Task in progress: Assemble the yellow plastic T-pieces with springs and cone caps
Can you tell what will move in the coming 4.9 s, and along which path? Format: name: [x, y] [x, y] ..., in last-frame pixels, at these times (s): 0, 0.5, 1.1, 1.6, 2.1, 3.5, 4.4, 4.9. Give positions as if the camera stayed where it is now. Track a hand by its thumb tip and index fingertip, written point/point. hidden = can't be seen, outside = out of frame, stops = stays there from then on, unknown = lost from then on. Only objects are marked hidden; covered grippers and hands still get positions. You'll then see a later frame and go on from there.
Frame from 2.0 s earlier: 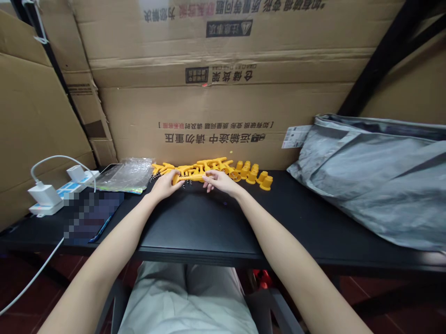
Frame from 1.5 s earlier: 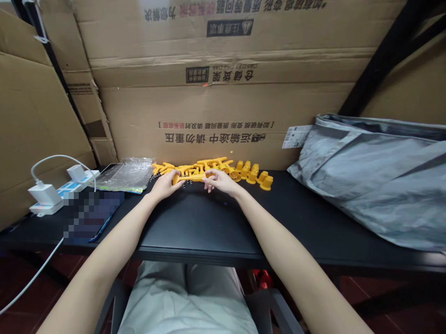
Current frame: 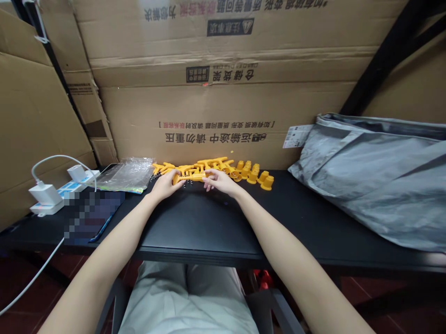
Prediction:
yellow T-piece with metal spiral: [180, 178] [180, 179] [180, 178] [180, 179] [180, 179] [202, 159] [196, 161] hidden
yellow cone cap: [199, 176] [199, 177] [199, 177] [198, 178] [198, 178] [209, 169] hidden hidden
left hand: [183, 182]/[181, 176] [183, 181]/[180, 176] [184, 182]/[181, 176] [184, 182]/[181, 176] [184, 182]/[181, 176] [184, 184]/[184, 182] [182, 186]/[182, 189] [169, 181]/[173, 175]
right hand: [200, 179]/[201, 174] [199, 178]/[200, 175] [199, 177]/[200, 176] [198, 176]/[202, 179] [199, 174]/[202, 179] [208, 170]/[205, 162] [199, 174]/[198, 169] [212, 169]/[209, 161]

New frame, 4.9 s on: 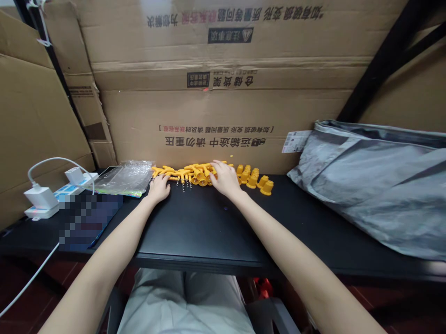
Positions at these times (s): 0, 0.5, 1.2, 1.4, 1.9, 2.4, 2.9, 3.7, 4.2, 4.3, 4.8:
yellow T-piece with metal spiral: [164, 178] [162, 178] [173, 188] [173, 188] [175, 185] [175, 185] [177, 186] stops
yellow cone cap: [267, 187] [264, 188] [246, 194] [228, 194] [207, 189] [204, 188] [202, 189] [198, 187] [199, 187] stops
left hand: [168, 184]/[172, 178] [164, 186]/[168, 186] [167, 188]/[171, 186] [167, 189]/[170, 187] [171, 189]/[171, 184] [172, 189]/[172, 185] [173, 189]/[174, 185] [180, 191]/[182, 187] [179, 190]/[181, 187] stops
right hand: [211, 173]/[209, 165] [262, 176]/[262, 172] [242, 190]/[243, 190] [223, 197]/[224, 191] [201, 195]/[205, 190] [200, 194]/[202, 188] [202, 193]/[203, 189] [200, 190]/[193, 184] [199, 190]/[192, 182] [200, 190]/[196, 178] [200, 181]/[201, 182]

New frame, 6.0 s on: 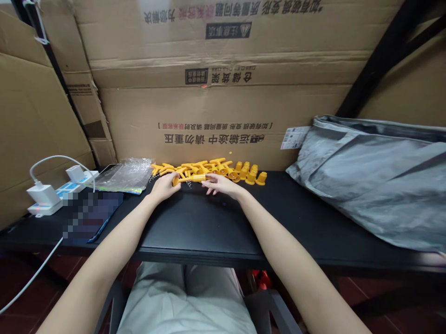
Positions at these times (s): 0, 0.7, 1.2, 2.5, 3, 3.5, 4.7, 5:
right hand: [200, 182]/[200, 180] [201, 181]/[200, 168] [200, 178]/[200, 181] [199, 180]/[199, 181] [200, 182]/[199, 175] stops

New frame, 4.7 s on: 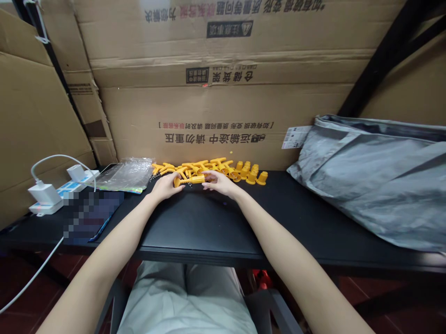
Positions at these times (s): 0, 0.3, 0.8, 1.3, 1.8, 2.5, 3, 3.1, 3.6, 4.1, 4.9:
yellow T-piece with metal spiral: [181, 181] [181, 181] [181, 180] [214, 148] [223, 159] [223, 163] hidden hidden hidden hidden hidden
yellow cone cap: [198, 179] [198, 179] [199, 178] [229, 158] [230, 168] [230, 170] hidden hidden hidden hidden hidden
right hand: [201, 185]/[199, 174] [201, 184]/[200, 175] [201, 183]/[201, 174] [228, 163]/[230, 153] [234, 172]/[226, 162] [227, 174]/[230, 158] [227, 176]/[229, 159] [226, 176]/[229, 159] [226, 176]/[229, 160] [226, 176]/[228, 160] [224, 176]/[227, 162]

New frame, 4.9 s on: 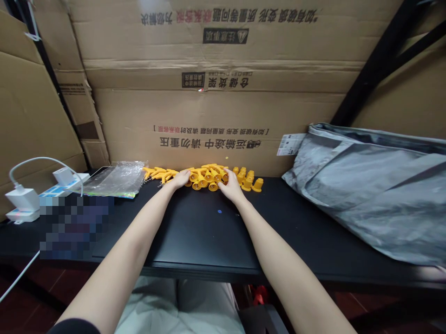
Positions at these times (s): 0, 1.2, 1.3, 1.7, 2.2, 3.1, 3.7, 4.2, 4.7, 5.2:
yellow T-piece with metal spiral: hidden hidden hidden [168, 171] [161, 169] [175, 190] stops
yellow cone cap: [247, 185] [247, 185] [247, 185] [247, 185] [247, 185] [247, 185] [247, 185] [246, 184] [234, 195] [207, 186]
right hand: [219, 182]/[222, 168] [219, 182]/[222, 167] [218, 183]/[221, 168] [218, 183]/[220, 168] [222, 180]/[225, 167] [220, 184]/[221, 172] [218, 183]/[222, 168] [247, 181]/[245, 176] [224, 185]/[231, 180] [212, 192]/[206, 186]

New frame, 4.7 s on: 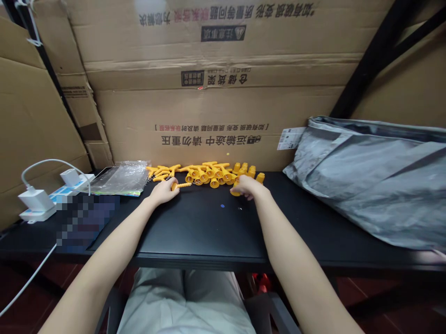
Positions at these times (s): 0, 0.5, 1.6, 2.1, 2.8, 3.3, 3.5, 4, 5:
yellow cone cap: [236, 190] [209, 182] [199, 180] [196, 181] stops
right hand: [226, 181]/[233, 175] [215, 187]/[209, 182] [201, 186]/[195, 174] [199, 178]/[201, 181] [200, 172]/[205, 183] [197, 178]/[200, 180] [197, 177]/[199, 176] [196, 176]/[203, 182] [195, 178]/[201, 179]

